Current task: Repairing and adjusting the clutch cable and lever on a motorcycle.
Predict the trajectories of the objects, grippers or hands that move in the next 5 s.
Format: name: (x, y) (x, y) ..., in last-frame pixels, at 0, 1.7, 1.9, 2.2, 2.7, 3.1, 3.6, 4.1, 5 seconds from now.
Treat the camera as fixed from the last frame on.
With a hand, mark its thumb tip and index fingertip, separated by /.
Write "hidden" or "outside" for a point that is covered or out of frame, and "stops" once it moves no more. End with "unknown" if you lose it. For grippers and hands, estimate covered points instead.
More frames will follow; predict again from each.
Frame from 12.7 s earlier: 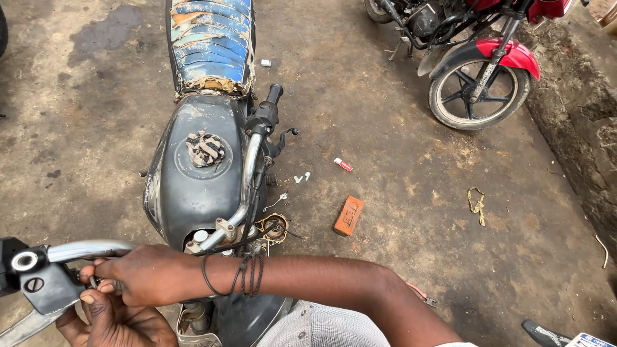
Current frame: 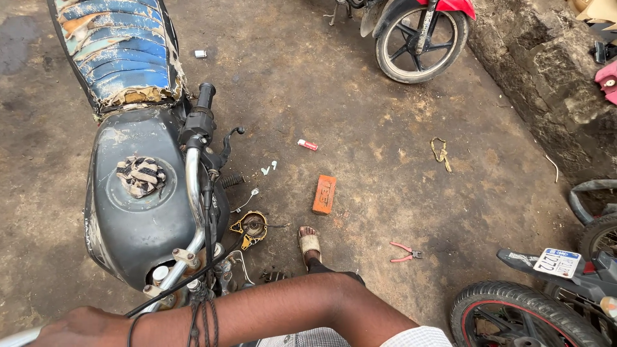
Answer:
black clutch cable: (174, 288) (166, 286) (157, 292) (155, 292) (158, 289) (163, 292) (145, 300) (136, 307) outside

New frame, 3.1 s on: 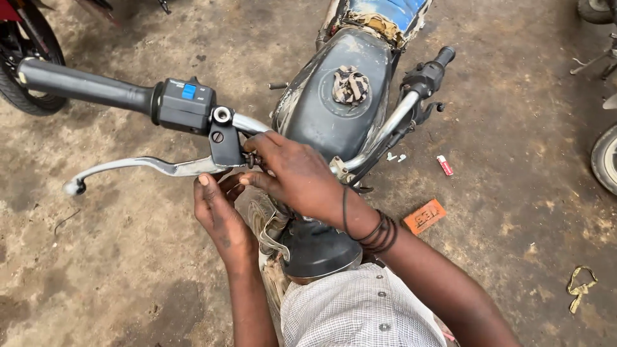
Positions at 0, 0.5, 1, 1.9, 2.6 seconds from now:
black clutch cable: (355, 190) (343, 185) (334, 185) (265, 201) (272, 187)
left hand: (204, 175)/(228, 165) (218, 175)/(236, 169) (237, 177)/(248, 172) (238, 173)/(240, 167) (184, 156)/(190, 147)
right hand: (249, 175)/(252, 144) (257, 168)/(257, 145) (251, 168)/(249, 152) (262, 168)/(258, 155) (282, 172)/(269, 156)

